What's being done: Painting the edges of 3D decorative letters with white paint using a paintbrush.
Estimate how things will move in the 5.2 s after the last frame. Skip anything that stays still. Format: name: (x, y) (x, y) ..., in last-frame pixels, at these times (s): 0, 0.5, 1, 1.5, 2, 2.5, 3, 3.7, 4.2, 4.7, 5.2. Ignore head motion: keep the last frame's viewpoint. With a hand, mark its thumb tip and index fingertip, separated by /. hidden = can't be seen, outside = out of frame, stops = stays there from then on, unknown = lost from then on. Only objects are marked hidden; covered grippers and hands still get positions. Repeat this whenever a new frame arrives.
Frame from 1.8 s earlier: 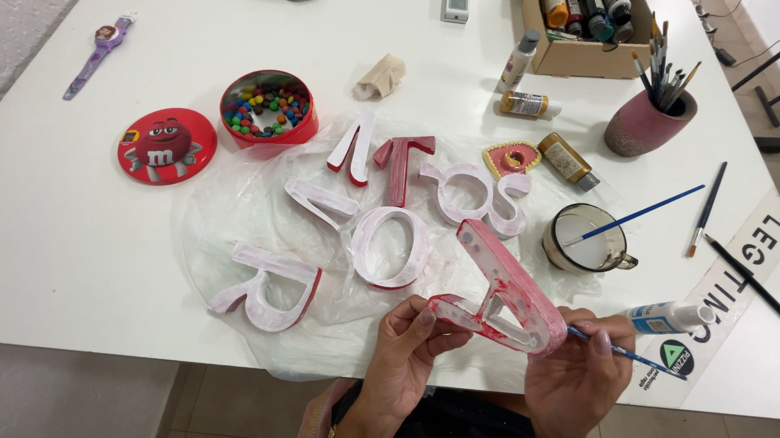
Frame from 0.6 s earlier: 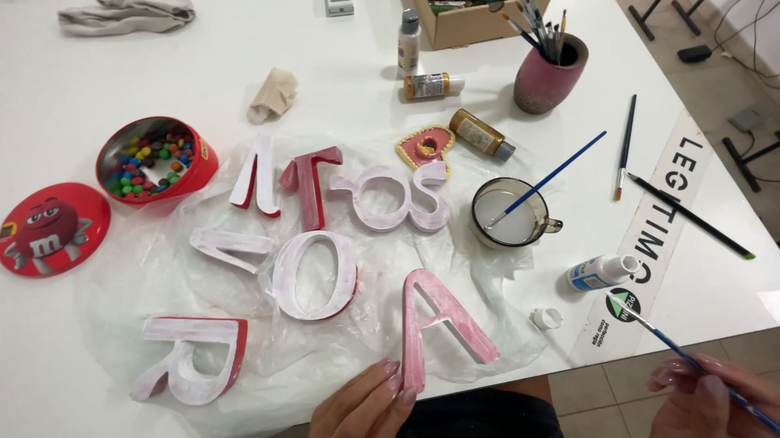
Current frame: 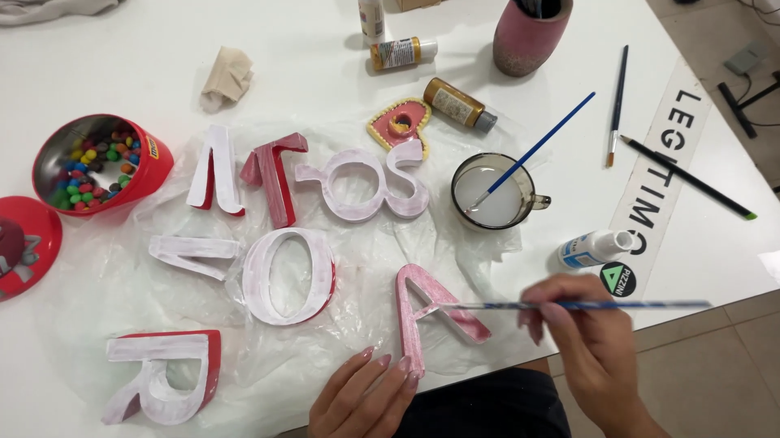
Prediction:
blue paint-stained paintbrush: (570, 305) (522, 269) (530, 275) (602, 273) (680, 303) (666, 319) (597, 280) (507, 276) (516, 275) (502, 271) (522, 282)
left hand: (412, 369)/(413, 380) (415, 371)/(415, 374) (414, 368)/(417, 372) (412, 371)/(419, 374) (409, 380)/(416, 383) (409, 372)/(409, 378) (412, 374)/(414, 379) (414, 384)/(411, 377) stops
right hand: (548, 307)/(528, 301) (507, 272)/(492, 277) (504, 276)/(490, 281) (570, 267)/(555, 274) (642, 289)/(630, 294) (678, 305)/(660, 305) (564, 284)/(550, 273) (456, 273)/(450, 266) (457, 270)/(453, 271) (459, 267)/(453, 265) (470, 268)/(454, 267)

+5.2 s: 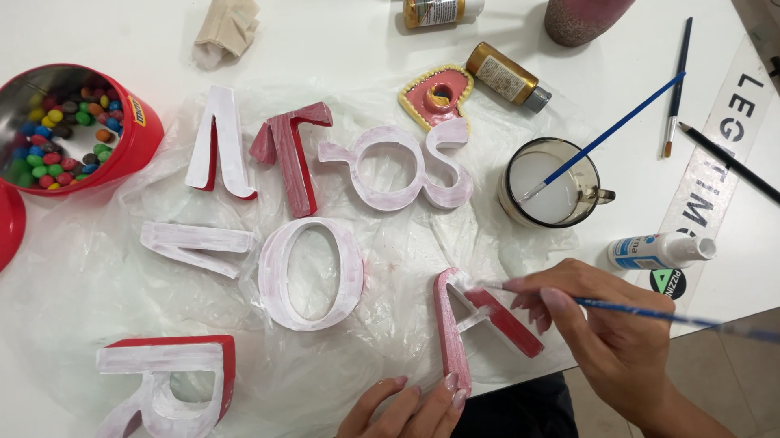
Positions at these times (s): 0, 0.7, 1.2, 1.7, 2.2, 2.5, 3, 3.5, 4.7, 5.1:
blue paint-stained paintbrush: (615, 308) (612, 349) (644, 353) (605, 343) (637, 328) (609, 320) (603, 316) (596, 293) (665, 349) (642, 336)
right hand: (548, 287)/(520, 281) (545, 322)/(514, 313) (569, 322)/(537, 321) (545, 318)/(516, 306) (564, 305)/(534, 309) (545, 299)/(517, 300) (535, 294)/(505, 290) (543, 282)/(514, 287) (585, 321)/(548, 320) (577, 312)/(542, 319)

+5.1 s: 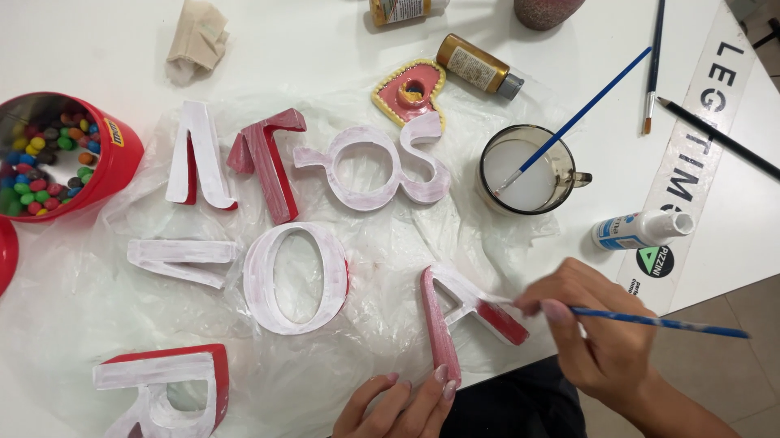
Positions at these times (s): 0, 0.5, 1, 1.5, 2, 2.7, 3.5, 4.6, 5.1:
blue paint-stained paintbrush: (613, 316) (622, 325) (618, 339) (647, 345) (644, 393) (652, 389) (650, 394) (652, 416) (678, 316)
right hand: (548, 298)/(519, 306) (554, 303)/(527, 316) (551, 319)/(522, 324) (592, 327)/(560, 325) (586, 360)/(554, 355) (587, 353)/(554, 346) (591, 359)/(557, 348) (625, 389)/(588, 385) (637, 311)/(605, 322)

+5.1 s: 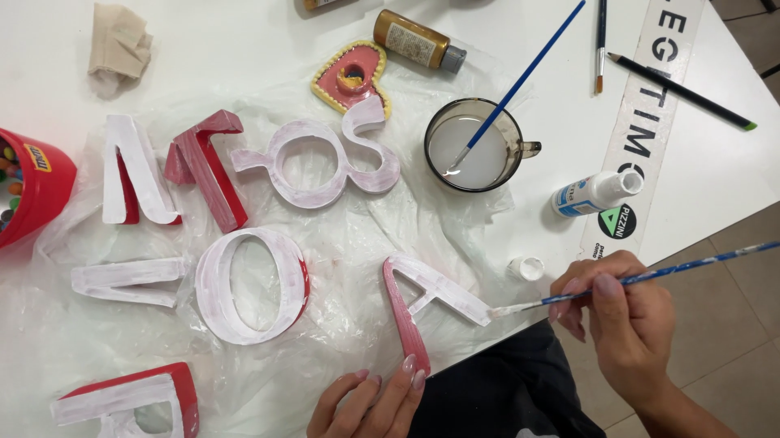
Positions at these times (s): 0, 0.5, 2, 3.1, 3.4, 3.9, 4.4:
blue paint-stained paintbrush: (634, 279) (633, 276) (592, 315) (535, 310) (568, 319) (535, 301) (645, 318)
right hand: (594, 279)/(565, 293) (592, 275)/(563, 287) (518, 293)/(495, 293) (467, 288)/(443, 283) (498, 296)/(473, 302) (473, 279)/(446, 274) (545, 294)/(510, 306)

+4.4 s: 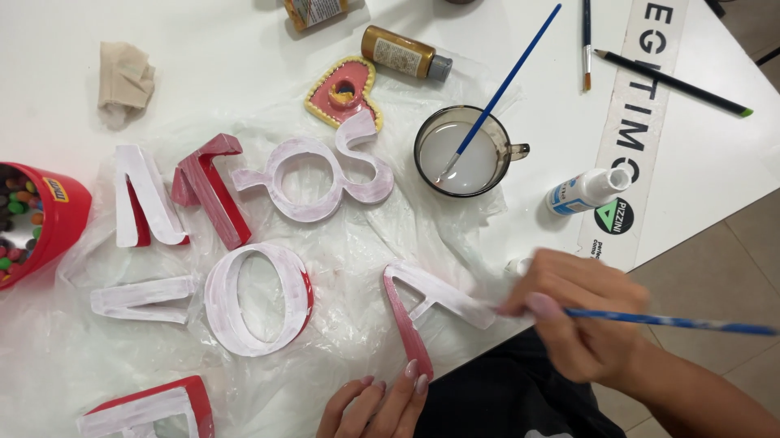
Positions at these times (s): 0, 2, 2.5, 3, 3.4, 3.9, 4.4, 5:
red 3D letter A: (423, 308) hidden hidden (385, 351) (388, 383) (382, 371) (385, 385) (392, 386)
blue paint-stained paintbrush: (628, 319) (671, 284) (667, 270) (724, 305) (612, 358) (601, 376) (603, 403) (638, 414)
right hand: (528, 299)/(499, 311) (631, 289)/(601, 285) (627, 278)/(600, 274) (685, 311)/(669, 306) (576, 365)/(550, 367) (572, 368)/(543, 373) (577, 399)/(544, 408) (583, 406)/(546, 414)

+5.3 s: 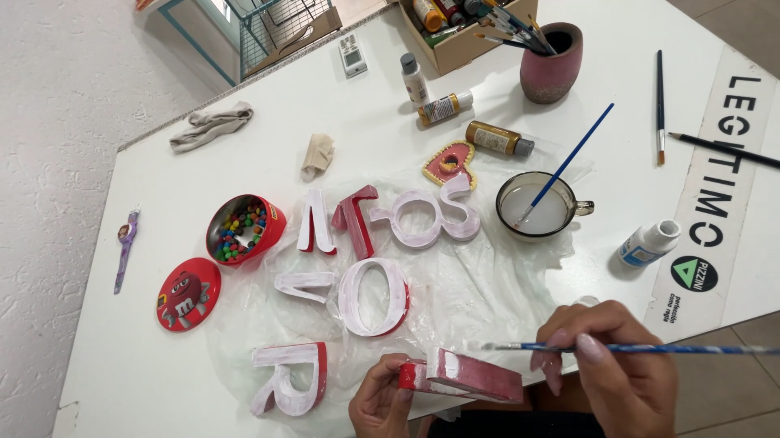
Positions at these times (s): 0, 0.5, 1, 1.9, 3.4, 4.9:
blue paint-stained paintbrush: (622, 349) (605, 371) (610, 380) (622, 403) (634, 384) (656, 430)
left hand: (408, 382)/(405, 363) (409, 385)/(405, 364) (411, 385)/(411, 365) (413, 385)/(409, 366) (413, 389)/(411, 368) (429, 386)/(418, 368)
right hand: (578, 340)/(555, 343) (566, 363)/(544, 360) (567, 369)/(545, 364) (591, 390)/(566, 385) (594, 374)/(571, 374) (616, 416)/(593, 401)

